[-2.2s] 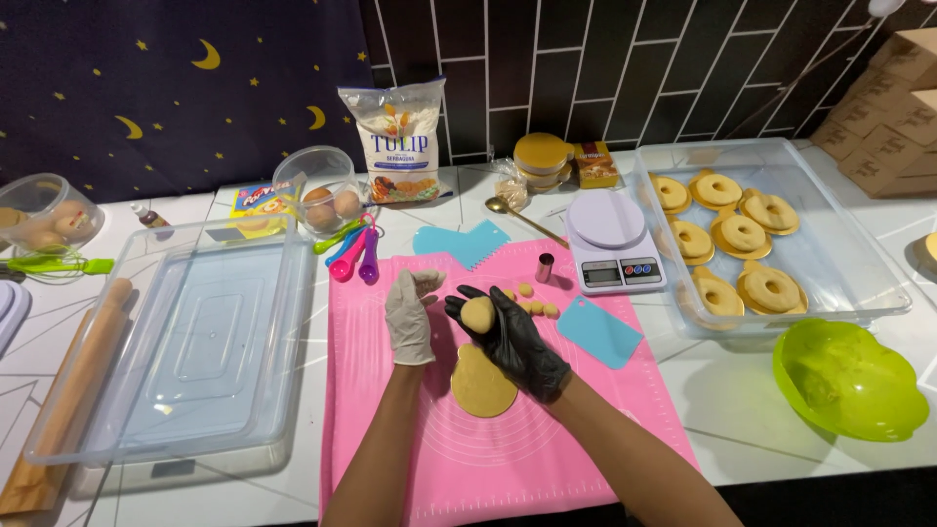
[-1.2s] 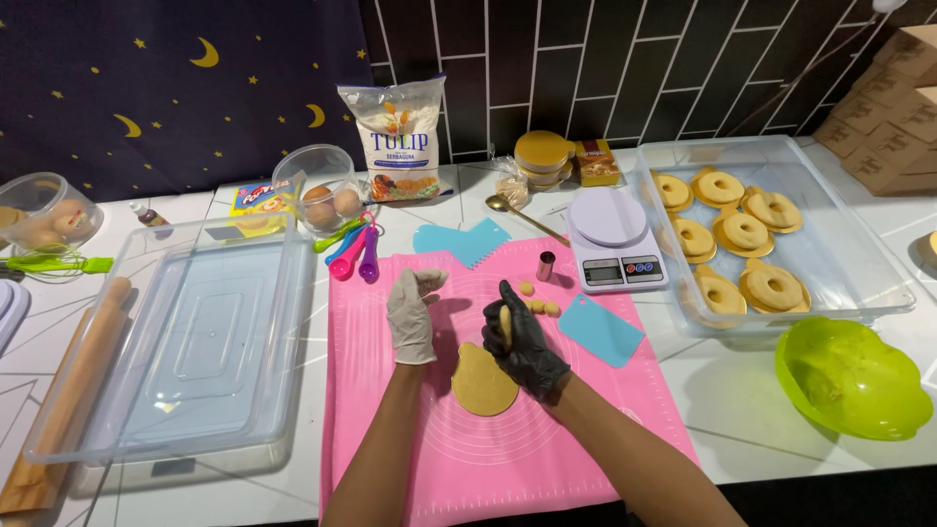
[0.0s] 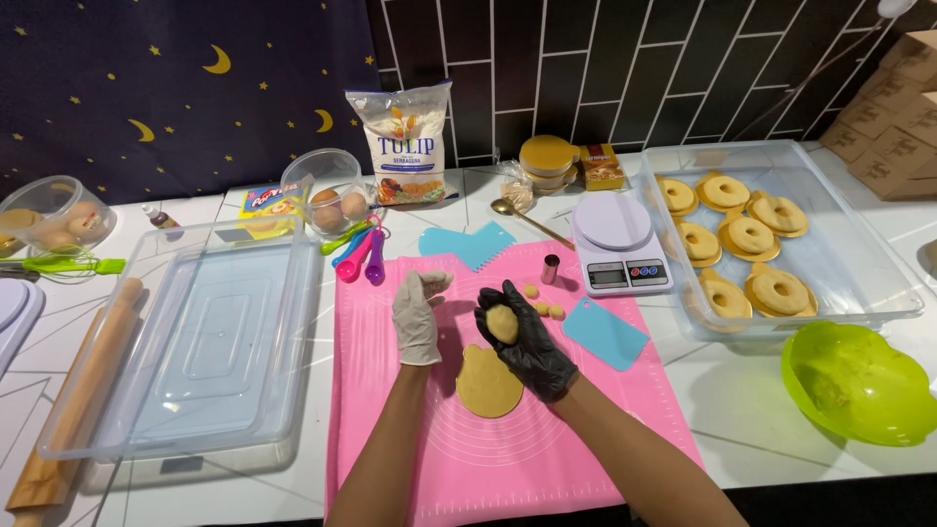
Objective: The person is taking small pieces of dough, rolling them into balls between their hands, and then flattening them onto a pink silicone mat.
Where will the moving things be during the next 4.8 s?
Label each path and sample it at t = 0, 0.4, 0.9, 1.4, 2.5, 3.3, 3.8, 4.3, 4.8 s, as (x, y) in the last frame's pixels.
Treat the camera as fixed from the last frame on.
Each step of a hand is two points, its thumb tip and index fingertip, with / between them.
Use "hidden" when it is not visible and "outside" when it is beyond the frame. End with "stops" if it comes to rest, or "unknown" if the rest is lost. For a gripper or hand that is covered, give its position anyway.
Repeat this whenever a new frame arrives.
hand-sized lump of pale yellow dough: (502, 324) (482, 321) (513, 344) (511, 341) (489, 317) (499, 329) (476, 312) (510, 340) (504, 327)
right hand: (503, 282)/(487, 291) (493, 296)/(474, 297) (504, 287)/(503, 322) (507, 283)/(503, 314) (484, 287)/(467, 291) (500, 285)/(489, 300) (485, 293)/(473, 288) (502, 282)/(500, 321) (506, 281)/(480, 283)

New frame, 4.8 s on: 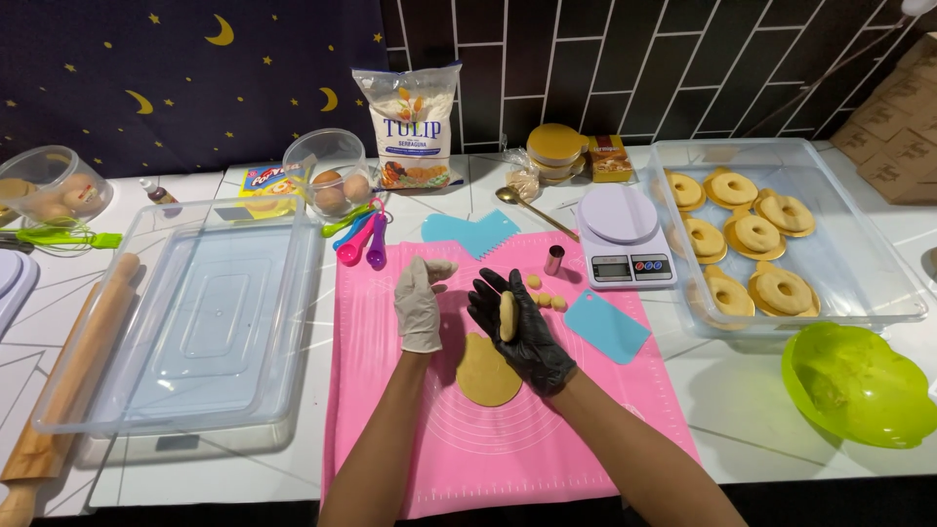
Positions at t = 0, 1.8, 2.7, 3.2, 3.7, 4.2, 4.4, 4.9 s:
hand-sized lump of pale yellow dough: (508, 316) (498, 315) (506, 310) (487, 298) (514, 330) (495, 297) (504, 308) (495, 313)
right hand: (512, 270)/(485, 271) (474, 297)/(519, 282) (513, 272)/(491, 275) (498, 282)/(479, 273) (512, 274)/(511, 314) (504, 271)/(480, 271) (514, 271)/(488, 273) (480, 296)/(477, 274)

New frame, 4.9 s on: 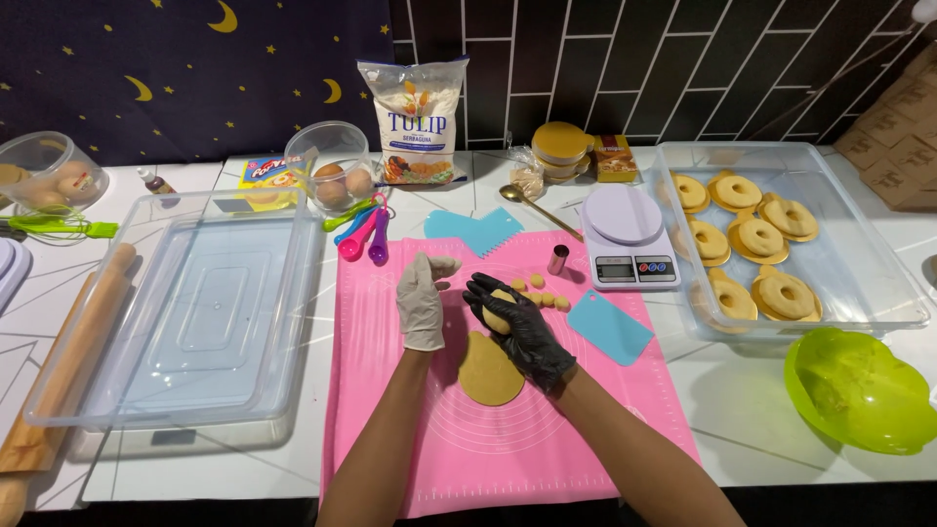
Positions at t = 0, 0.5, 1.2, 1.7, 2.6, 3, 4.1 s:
hand-sized lump of pale yellow dough: (498, 312) (489, 311) (502, 298) (521, 334) (501, 310) (508, 317) (518, 319)
right hand: (483, 294)/(480, 272) (490, 292)/(483, 275) (511, 272)/(477, 275) (532, 278)/(514, 321) (515, 273)/(500, 291) (518, 270)/(499, 286) (523, 270)/(506, 295)

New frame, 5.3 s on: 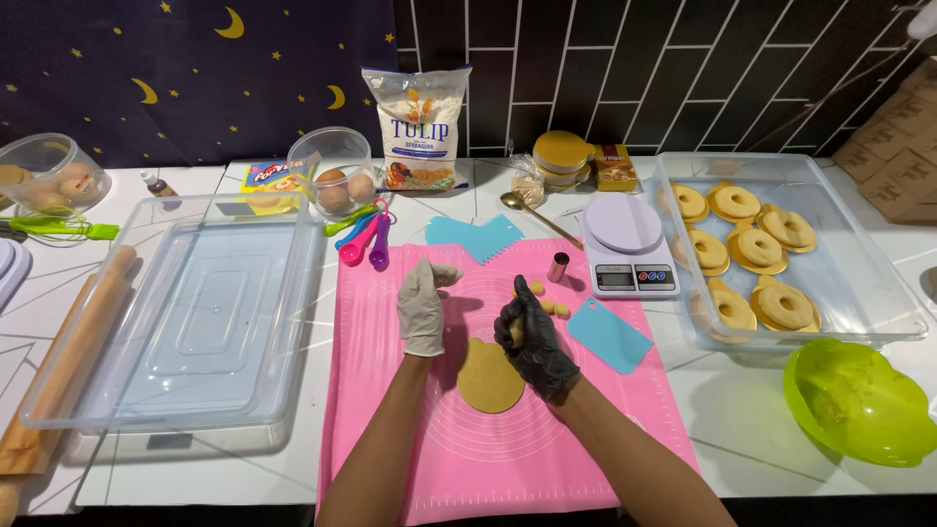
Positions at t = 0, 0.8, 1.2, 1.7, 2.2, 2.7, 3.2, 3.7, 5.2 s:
hand-sized lump of pale yellow dough: (517, 331) (502, 315) (515, 343) (507, 327) (521, 340) (505, 315) (525, 337) (513, 324) (519, 331)
right hand: (518, 278)/(510, 307) (513, 283)/(491, 286) (504, 288)/(509, 319) (510, 279)/(493, 292) (513, 286)/(519, 325) (509, 279)/(481, 285) (520, 277)/(517, 325) (524, 278)/(507, 288) (511, 280)/(511, 308)

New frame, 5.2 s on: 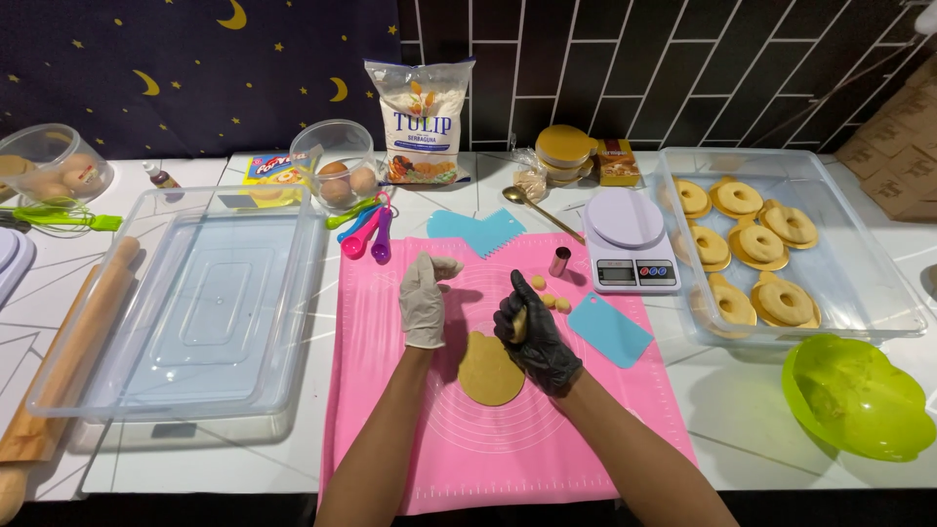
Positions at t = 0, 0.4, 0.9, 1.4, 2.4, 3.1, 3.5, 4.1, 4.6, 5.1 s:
hand-sized lump of pale yellow dough: (520, 325) (510, 311) (497, 296) (519, 332) (512, 309) (514, 308) (494, 310) (496, 306) (518, 332) (518, 331)
right hand: (512, 274)/(511, 302) (503, 281)/(489, 281) (510, 275)/(491, 271) (517, 272)/(519, 309) (519, 271)/(492, 274) (518, 270)/(498, 271) (507, 278)/(490, 282) (510, 276)/(497, 282) (518, 275)/(515, 308) (518, 272)/(519, 308)

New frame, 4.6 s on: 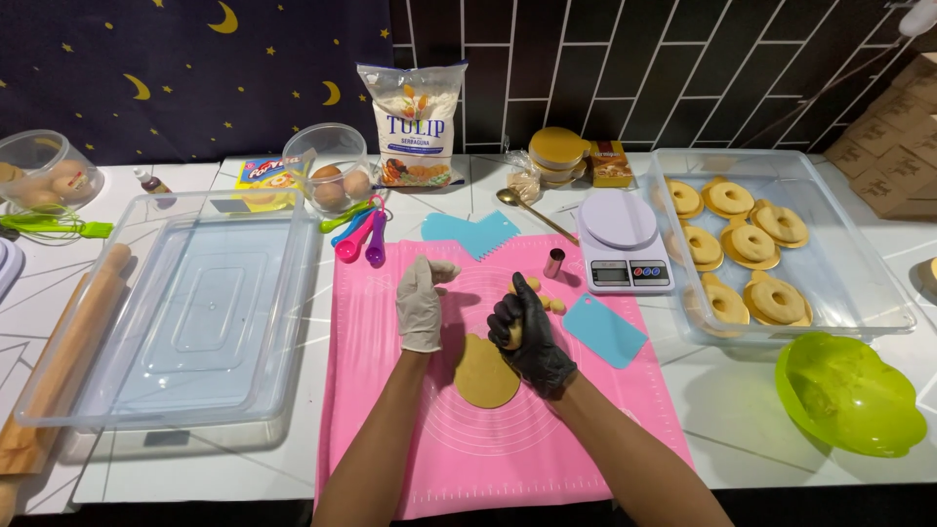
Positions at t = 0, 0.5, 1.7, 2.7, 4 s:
hand-sized lump of pale yellow dough: (514, 334) (513, 333) (516, 333) (507, 315) (489, 294)
right hand: (513, 276)/(510, 309) (513, 274)/(514, 309) (513, 273)/(516, 312) (508, 275)/(474, 278) (500, 281)/(476, 278)

